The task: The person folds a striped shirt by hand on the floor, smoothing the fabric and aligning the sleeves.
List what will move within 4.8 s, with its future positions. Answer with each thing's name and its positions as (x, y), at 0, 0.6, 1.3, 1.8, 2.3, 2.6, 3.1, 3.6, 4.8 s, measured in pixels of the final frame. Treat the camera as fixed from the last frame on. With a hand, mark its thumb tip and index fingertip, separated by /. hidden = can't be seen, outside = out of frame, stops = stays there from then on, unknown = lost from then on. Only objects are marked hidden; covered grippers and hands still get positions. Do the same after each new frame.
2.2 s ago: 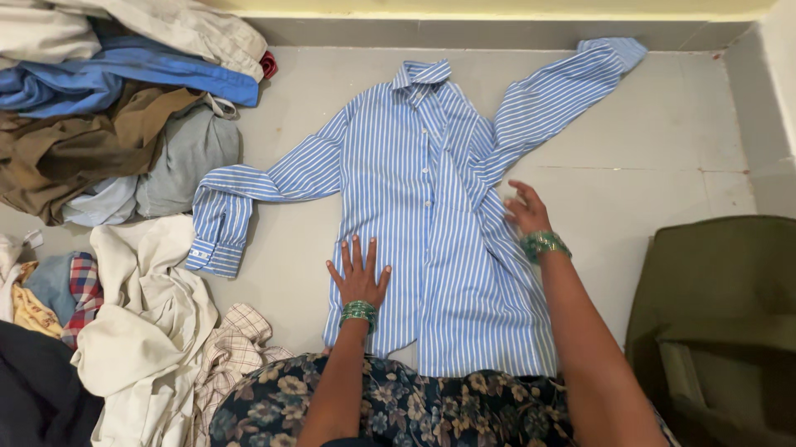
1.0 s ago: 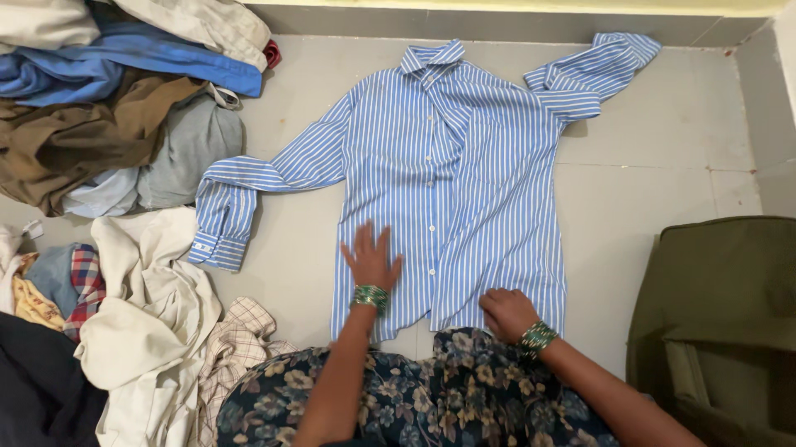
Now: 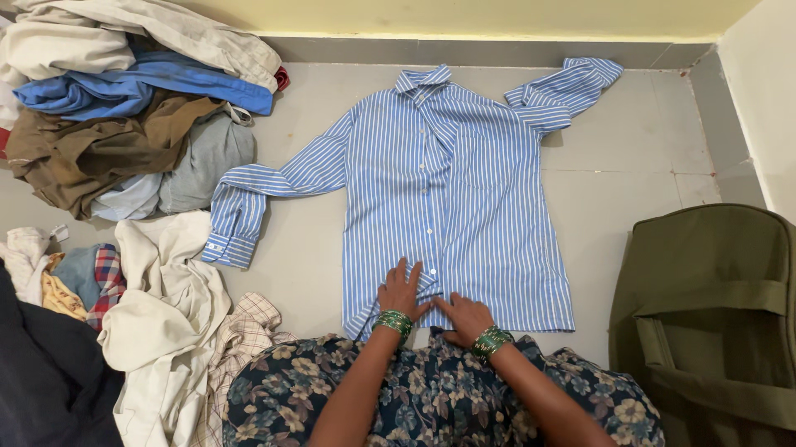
left hand: (427, 302)/(415, 261) (413, 289)/(408, 279) (451, 328)/(453, 319) (452, 361)/(455, 359) (421, 303)/(422, 296) (423, 300)/(428, 287) (426, 296)/(428, 293) stops
right hand: (448, 333)/(440, 301) (492, 298)/(497, 294) (471, 300)/(480, 296) (466, 303)/(477, 299) (450, 305)/(460, 311) (431, 312)/(442, 298) (433, 303)/(448, 303) (434, 302)/(441, 295) (433, 305)/(442, 295)

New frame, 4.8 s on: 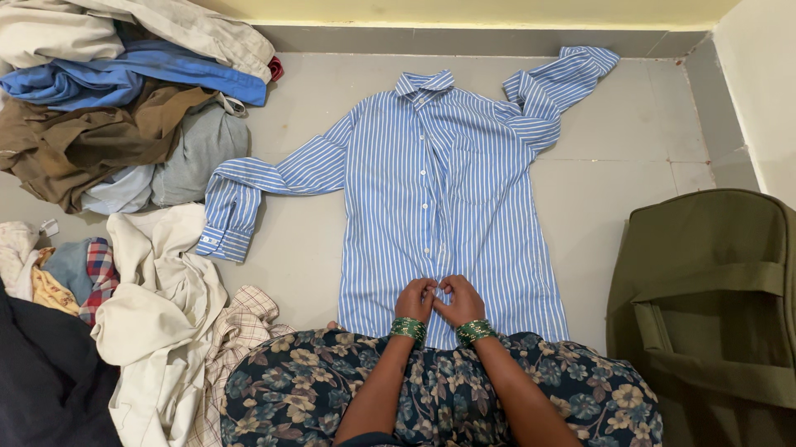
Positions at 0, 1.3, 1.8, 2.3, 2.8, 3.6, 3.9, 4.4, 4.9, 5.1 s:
blue and white striped shirt: (438, 211) (439, 211) (438, 211) (440, 209) (440, 209) (441, 211) (440, 209) (442, 218) (444, 230) (440, 231)
left hand: (432, 291)/(433, 284) (435, 288)/(434, 285) (434, 287)/(432, 283) (433, 286)/(432, 282) (434, 284)/(429, 280) (434, 284)/(430, 279) (434, 283)/(430, 278) (435, 303)/(433, 297) (437, 335)/(436, 328) (434, 314)/(433, 308)

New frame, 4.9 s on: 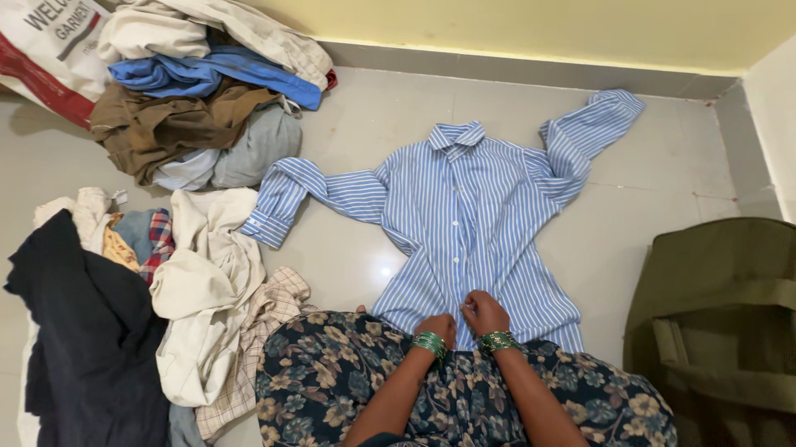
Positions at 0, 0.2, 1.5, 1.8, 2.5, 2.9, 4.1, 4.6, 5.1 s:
left hand: (454, 335)/(453, 328) (453, 312)/(453, 307) (452, 304)/(451, 301) (458, 302)/(457, 297) (462, 296)/(459, 292) stops

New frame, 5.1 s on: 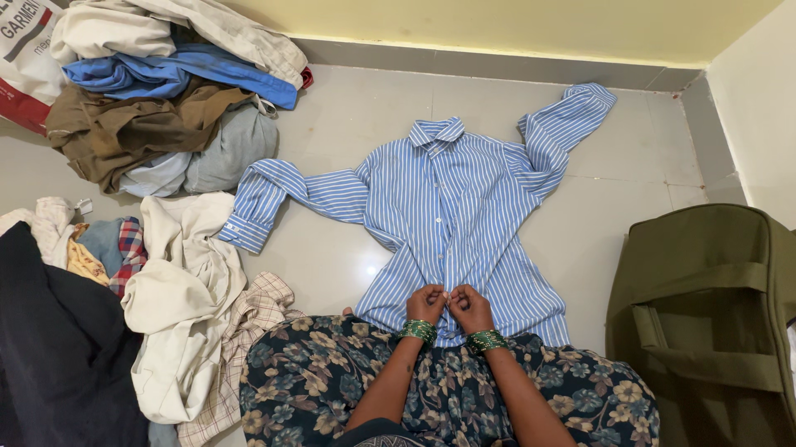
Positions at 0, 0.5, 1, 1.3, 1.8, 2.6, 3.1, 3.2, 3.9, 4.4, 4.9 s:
left hand: (447, 291)/(444, 288) (447, 293)/(442, 291) (448, 290)/(444, 286) (448, 291)/(443, 285) (447, 297)/(442, 284) (451, 321)/(447, 319) (439, 300)/(439, 294) (440, 301)/(438, 295) (446, 296)/(443, 294) stops

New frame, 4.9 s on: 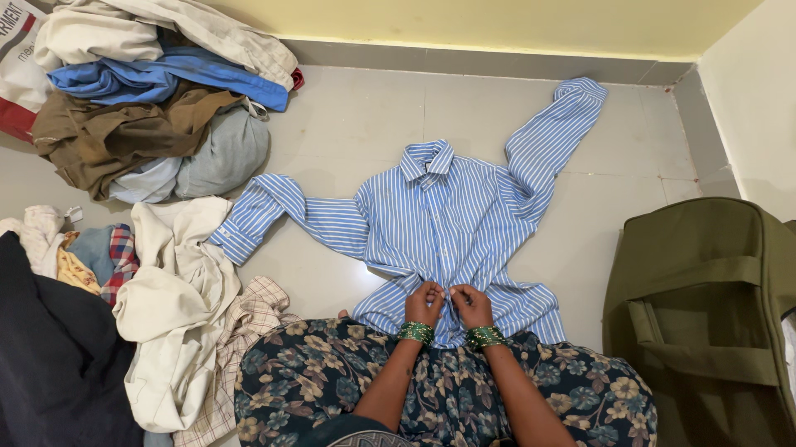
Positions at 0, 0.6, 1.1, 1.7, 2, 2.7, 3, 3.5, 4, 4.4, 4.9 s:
blue and white striped shirt: (442, 243) (442, 244) (442, 244) (441, 244) (441, 244) (441, 248) (445, 260) stops
left hand: (443, 292)/(441, 292) (445, 290)/(440, 290) (443, 291)/(438, 287) (443, 291)/(434, 282) (443, 291)/(435, 282) (451, 308)/(442, 288) (450, 333)/(444, 315) (449, 306)/(449, 307) (442, 293)/(440, 286) (435, 296)/(432, 291) (441, 295)/(441, 290)

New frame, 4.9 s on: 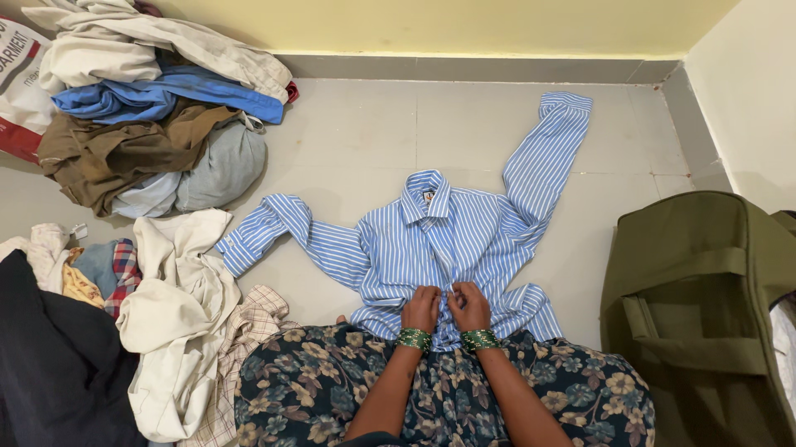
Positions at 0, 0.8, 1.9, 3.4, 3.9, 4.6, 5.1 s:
blue and white striped shirt: (438, 261) (437, 260) (437, 262) (450, 278) stops
left hand: (437, 297)/(437, 292) (440, 297)/(439, 294) (441, 295)/(436, 293) (455, 340)/(448, 338) (452, 300)/(449, 298) (442, 305)/(443, 301) (442, 306)/(440, 301)
right hand: (449, 294)/(453, 290) (447, 298)/(448, 293) (442, 301)/(444, 297) (446, 313)/(458, 305) (451, 305)/(456, 301) (456, 295)/(459, 292) (449, 298)/(453, 292)

